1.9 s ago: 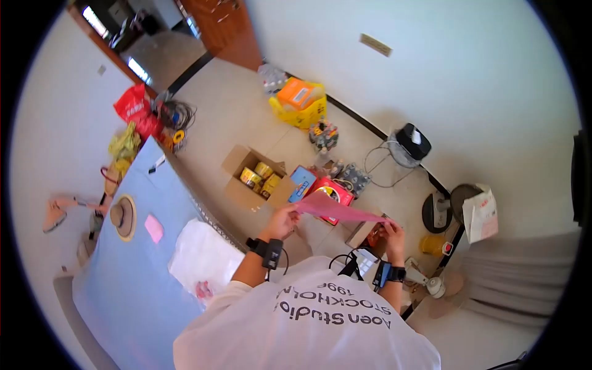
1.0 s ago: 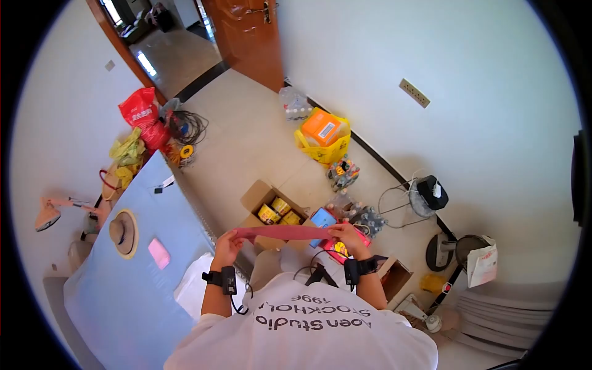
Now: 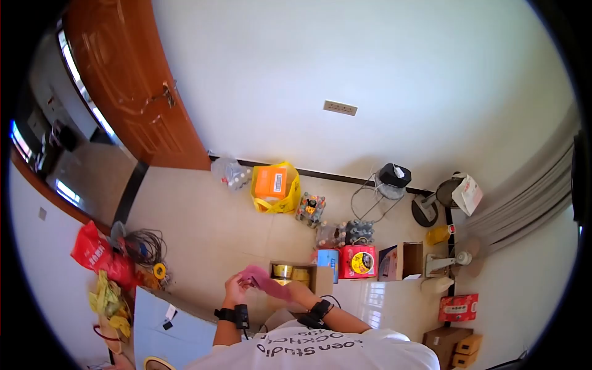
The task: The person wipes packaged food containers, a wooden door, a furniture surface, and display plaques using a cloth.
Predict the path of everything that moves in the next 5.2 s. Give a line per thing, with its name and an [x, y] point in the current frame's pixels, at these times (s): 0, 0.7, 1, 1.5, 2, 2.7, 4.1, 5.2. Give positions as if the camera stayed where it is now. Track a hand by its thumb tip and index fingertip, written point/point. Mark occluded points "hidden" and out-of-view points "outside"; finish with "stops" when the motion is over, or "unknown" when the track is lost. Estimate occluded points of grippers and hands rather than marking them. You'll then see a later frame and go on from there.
pink cleaning cloth: [267, 283] [253, 273] [174, 247] [156, 227] [181, 183] [233, 146] [265, 178] [275, 180]
left hand: [240, 274]/[243, 273] [210, 263]/[212, 263] [148, 244]/[151, 241] [166, 223]/[164, 211] [180, 180]/[189, 183] [233, 133]/[237, 140] [259, 185]/[266, 182] [270, 188]/[276, 187]
right hand: [289, 294]/[290, 291] [286, 291]/[293, 290] [196, 260]/[200, 260] [139, 228]/[141, 229] [192, 162]/[195, 159] [249, 157]/[255, 156] [276, 191]/[283, 187] [281, 201]/[289, 200]

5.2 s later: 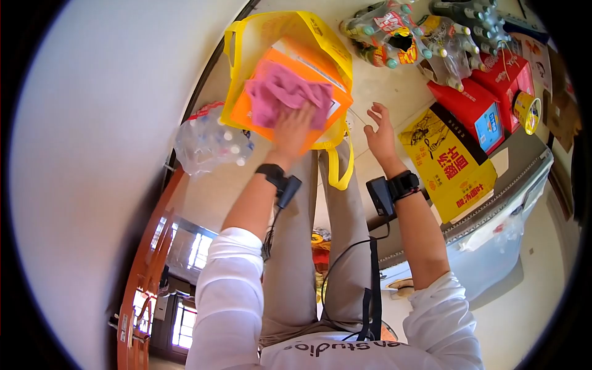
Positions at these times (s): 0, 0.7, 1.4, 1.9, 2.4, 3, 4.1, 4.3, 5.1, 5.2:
pink cleaning cloth: [287, 94] [326, 158] [180, 174] [398, 228] [426, 263] [471, 217] [498, 204] stops
yellow instant noodle cup: [452, 196] [452, 196] [452, 196] [452, 196] [452, 196] [452, 196] [463, 184] stops
left hand: [307, 126]/[311, 106] [333, 169]/[335, 151] [185, 179]/[181, 184] [388, 238]/[400, 222] [426, 264]/[428, 259] [475, 214]/[474, 208] [506, 203]/[506, 194] [505, 204]/[506, 195] [504, 207]/[504, 200] [506, 207]/[506, 199]
right hand: [367, 128]/[374, 105] [351, 137]/[358, 117] [349, 214]/[349, 204] [403, 233]/[403, 226] [413, 259]/[411, 256] [437, 218]/[435, 214] [460, 194]/[460, 196] [460, 190]/[462, 193] [457, 188]/[466, 193] [457, 188]/[464, 188]

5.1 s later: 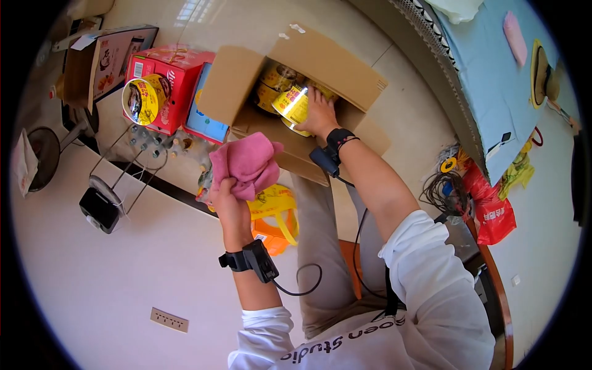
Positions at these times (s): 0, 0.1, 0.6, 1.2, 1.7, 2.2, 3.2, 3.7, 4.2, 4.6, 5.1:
pink cleaning cloth: [247, 165] [244, 164] [295, 122] [353, 174] [313, 149] [336, 162] [332, 175] [331, 194] [321, 196] [313, 212] [310, 208]
yellow instant noodle cup: [294, 105] [293, 104] [328, 143] [381, 173] [382, 164] [389, 165] [375, 209] [374, 202] [364, 220] [357, 222] [352, 214]
left hand: [230, 176]/[228, 163] [226, 178]/[223, 164] [283, 151]/[280, 113] [353, 213]/[370, 190] [306, 166]/[310, 145] [330, 159]/[345, 148] [330, 201]/[350, 193] [327, 208]/[343, 195] [318, 212]/[336, 198] [307, 229]/[326, 215] [303, 225]/[320, 215]
right hand: [302, 124]/[315, 83] [298, 130]/[310, 87] [337, 181]/[352, 126] [359, 204]/[383, 163] [402, 191]/[414, 138] [428, 185]/[398, 168] [402, 216]/[398, 153] [394, 203]/[392, 148] [388, 220]/[376, 168] [376, 212]/[370, 171] [369, 213]/[373, 163]

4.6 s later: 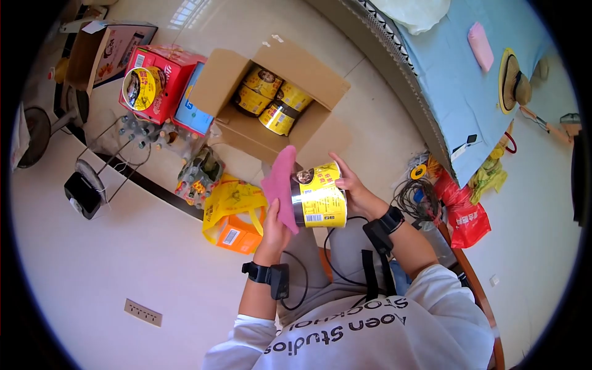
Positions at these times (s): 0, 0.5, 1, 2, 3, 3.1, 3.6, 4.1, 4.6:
pink cleaning cloth: [281, 184] [279, 182] [271, 176] [263, 185] [249, 169] [247, 173] [249, 165] [217, 177] [212, 180]
yellow instant noodle cup: [320, 195] [317, 187] [307, 204] [337, 155] [354, 152] [340, 157] [297, 155] [315, 102] [297, 111]
left hand: [275, 199]/[292, 188] [273, 196]/[288, 189] [270, 197]/[289, 191] [241, 195]/[263, 189] [288, 217]/[254, 164] [281, 206]/[251, 159] [249, 171]/[255, 156] [199, 192]/[205, 178] [193, 195]/[199, 183]
right hand: [335, 182]/[332, 154] [329, 183]/[333, 146] [313, 211]/[318, 161] [308, 151]/[308, 121] [323, 160]/[311, 133] [298, 175]/[297, 130] [279, 164]/[290, 112] [302, 96]/[322, 69] [295, 109]/[308, 94]

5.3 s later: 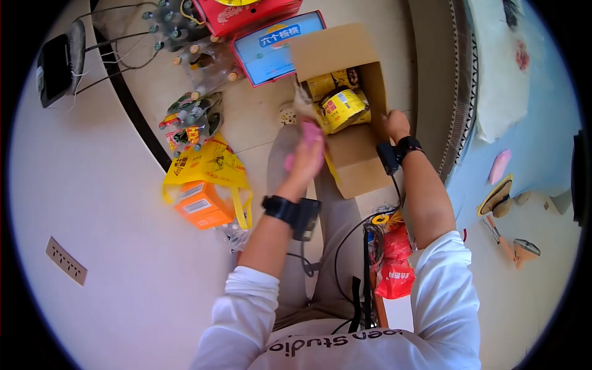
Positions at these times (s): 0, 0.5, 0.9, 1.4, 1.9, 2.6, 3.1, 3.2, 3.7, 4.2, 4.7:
pink cleaning cloth: [308, 144] [345, 136] [373, 147] [375, 170] [384, 129] [277, 33] [291, 28] [290, 31] [249, 50] [296, 38] [252, 63]
open yellow and brown cardboard box: [344, 111] [378, 126] [404, 133] [406, 129] [394, 129] [391, 100] stops
left hand: [317, 139]/[311, 134] [350, 149]/[349, 138] [379, 163]/[373, 145] [377, 183]/[374, 169] [378, 130]/[378, 121] [298, 47]/[299, 25] [312, 44]/[317, 25] [310, 43]/[315, 26] [262, 67]/[264, 48] [317, 51]/[324, 39] [258, 80]/[265, 74]
right hand: [381, 117]/[390, 119] [409, 144]/[412, 145] [417, 157]/[417, 149] [376, 193]/[377, 176] [380, 172]/[390, 154] [324, 43]/[322, 29] [320, 54]/[328, 36] [321, 56]/[328, 38] [325, 78]/[333, 54] [325, 76]/[336, 56] [342, 65]/[345, 48]

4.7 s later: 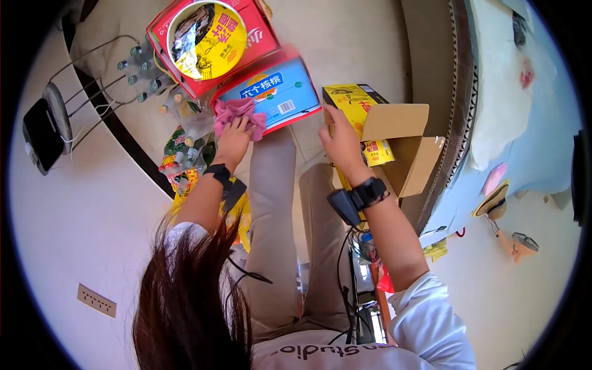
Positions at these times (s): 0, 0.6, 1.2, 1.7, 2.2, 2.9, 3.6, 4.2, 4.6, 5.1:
pink cleaning cloth: [239, 117] [307, 85] [238, 121] [286, 77] [258, 98] [282, 145] [411, 239] [415, 236] [405, 243] [369, 257]
open yellow and brown cardboard box: [382, 137] [382, 137] [382, 137] [382, 137] [383, 153] [389, 162] [439, 216] [408, 190] [381, 170] [313, 175]
left hand: [248, 135]/[254, 126] [317, 100]/[319, 82] [244, 143]/[248, 126] [301, 82]/[302, 70] [274, 114]/[283, 104] [275, 156]/[275, 146] [398, 250]/[404, 239] [373, 225]/[359, 225] [342, 201]/[336, 209] [271, 207]/[266, 210]
right hand: [329, 130]/[332, 107] [393, 201]/[395, 198] [360, 199]/[373, 186] [360, 201]/[372, 189] [357, 191]/[368, 177] [360, 193]/[361, 185] [417, 256]/[411, 229] [416, 237]/[417, 230] [406, 245]/[408, 235] [366, 260]/[371, 250]

